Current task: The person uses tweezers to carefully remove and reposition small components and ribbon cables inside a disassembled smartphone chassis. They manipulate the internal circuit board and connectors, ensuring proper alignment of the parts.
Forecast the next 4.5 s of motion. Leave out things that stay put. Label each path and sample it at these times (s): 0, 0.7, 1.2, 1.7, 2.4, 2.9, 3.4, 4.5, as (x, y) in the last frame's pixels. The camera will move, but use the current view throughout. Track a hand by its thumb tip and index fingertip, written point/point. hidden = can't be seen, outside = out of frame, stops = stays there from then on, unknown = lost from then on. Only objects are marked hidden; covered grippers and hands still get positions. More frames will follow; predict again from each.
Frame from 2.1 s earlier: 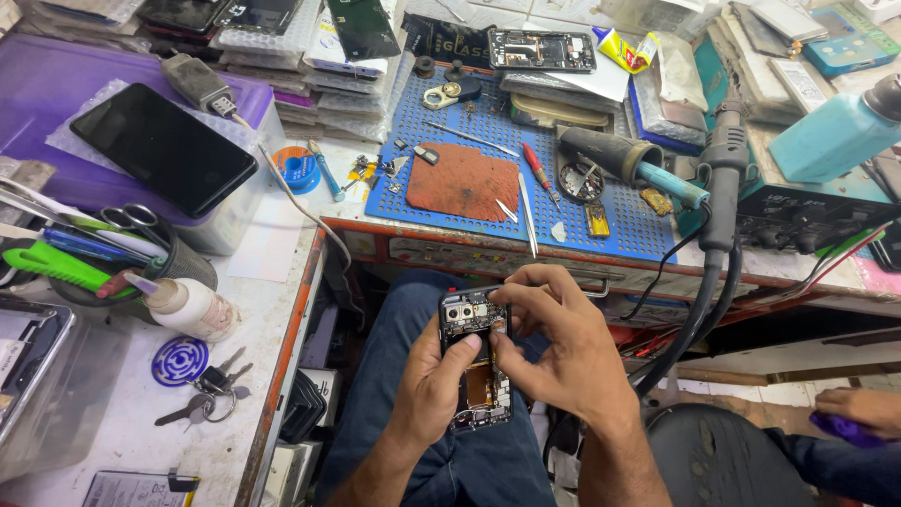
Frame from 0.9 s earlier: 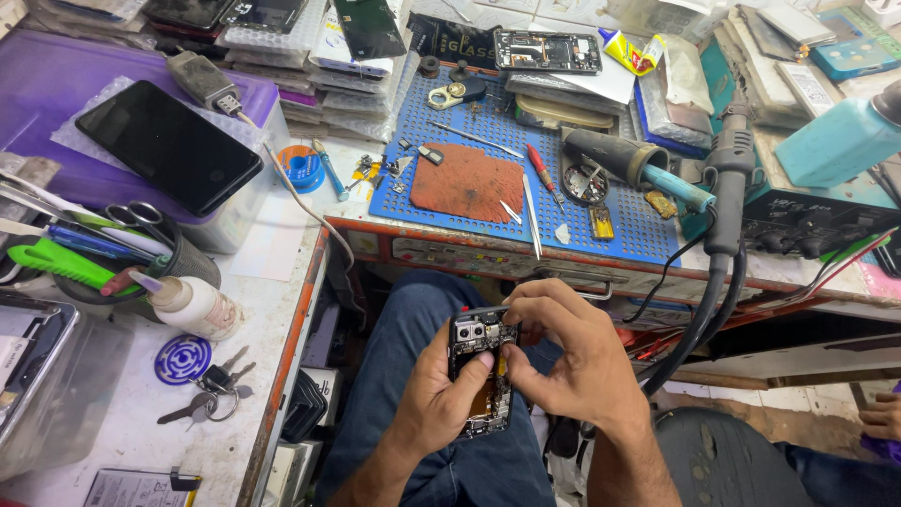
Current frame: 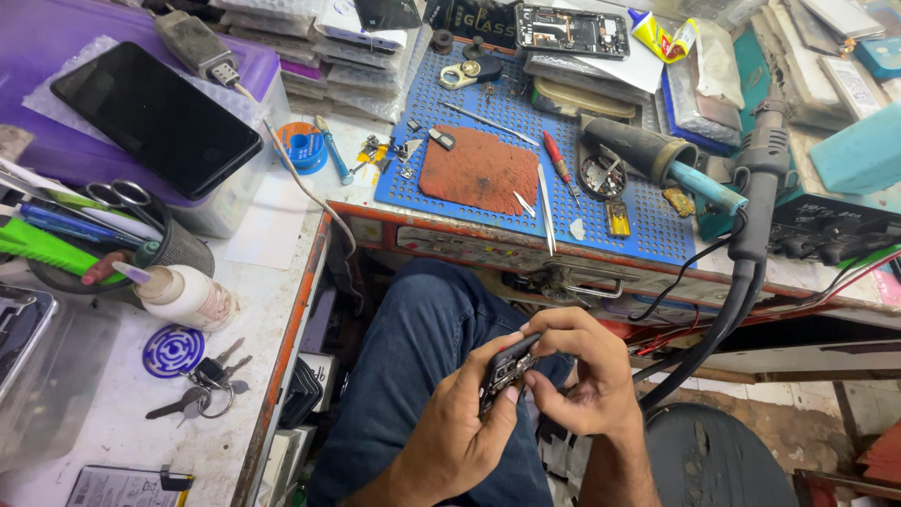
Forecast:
disassembled smartphone chassis: (507, 372) (508, 371) (513, 371) (513, 372) (493, 397) (490, 397) (489, 398) (500, 414)
long silver tweezers: (546, 208) (546, 208) (546, 208) (546, 208) (546, 208) (546, 208) (541, 213) (637, 343)
left hand: (513, 391)/(513, 340) (508, 386)/(506, 337) (509, 390)/(502, 335) (507, 388)/(502, 336) (477, 360)/(504, 339) (481, 343)/(512, 344) (484, 346)/(509, 349) (499, 368)/(527, 364)
right hand: (530, 378)/(541, 350) (532, 375)/(536, 349) (538, 376)/(543, 350) (539, 376)/(541, 349) (535, 366)/(530, 335) (528, 368)/(524, 340) (537, 232)/(554, 214) (599, 352)/(617, 329)

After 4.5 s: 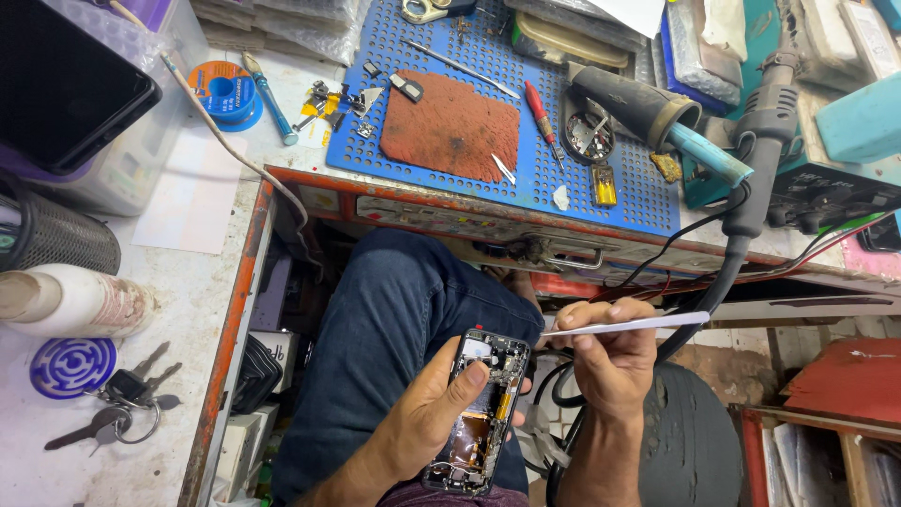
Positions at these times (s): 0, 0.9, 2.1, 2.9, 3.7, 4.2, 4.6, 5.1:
long silver tweezers: (626, 325) (593, 338) (579, 355) (565, 347) (564, 337) (558, 334) (596, 339) (562, 365)
left hand: (476, 363)/(506, 352) (478, 370)/(505, 357) (480, 369)/(508, 364) (477, 367)/(506, 359) (477, 366)/(508, 358) (477, 364)/(509, 357) (461, 350)/(508, 352) (448, 341)/(491, 349)
right hand: (585, 336)/(606, 312) (567, 349)/(586, 331) (561, 368)/(575, 359) (547, 356)/(568, 341) (548, 348)/(561, 329) (547, 342)/(558, 321) (579, 348)/(598, 326) (523, 373)/(528, 343)

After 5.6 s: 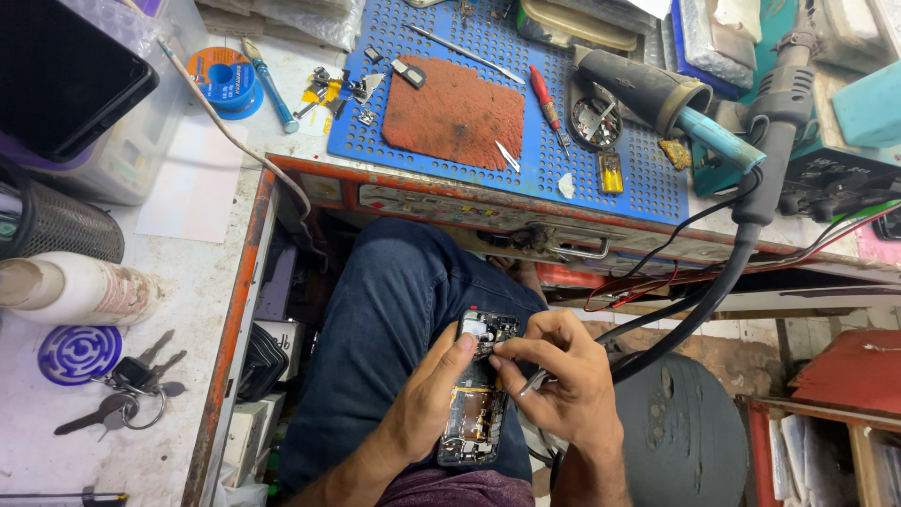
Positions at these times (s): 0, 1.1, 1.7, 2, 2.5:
long silver tweezers: (534, 382) hidden (515, 383) stops
left hand: (459, 337)/(496, 346) (450, 340)/(491, 317) (459, 339)/(503, 326) stops
right hand: (497, 363)/(502, 345) (503, 367)/(504, 322) (485, 361)/(486, 303) (480, 359)/(485, 306) (473, 358)/(487, 303)

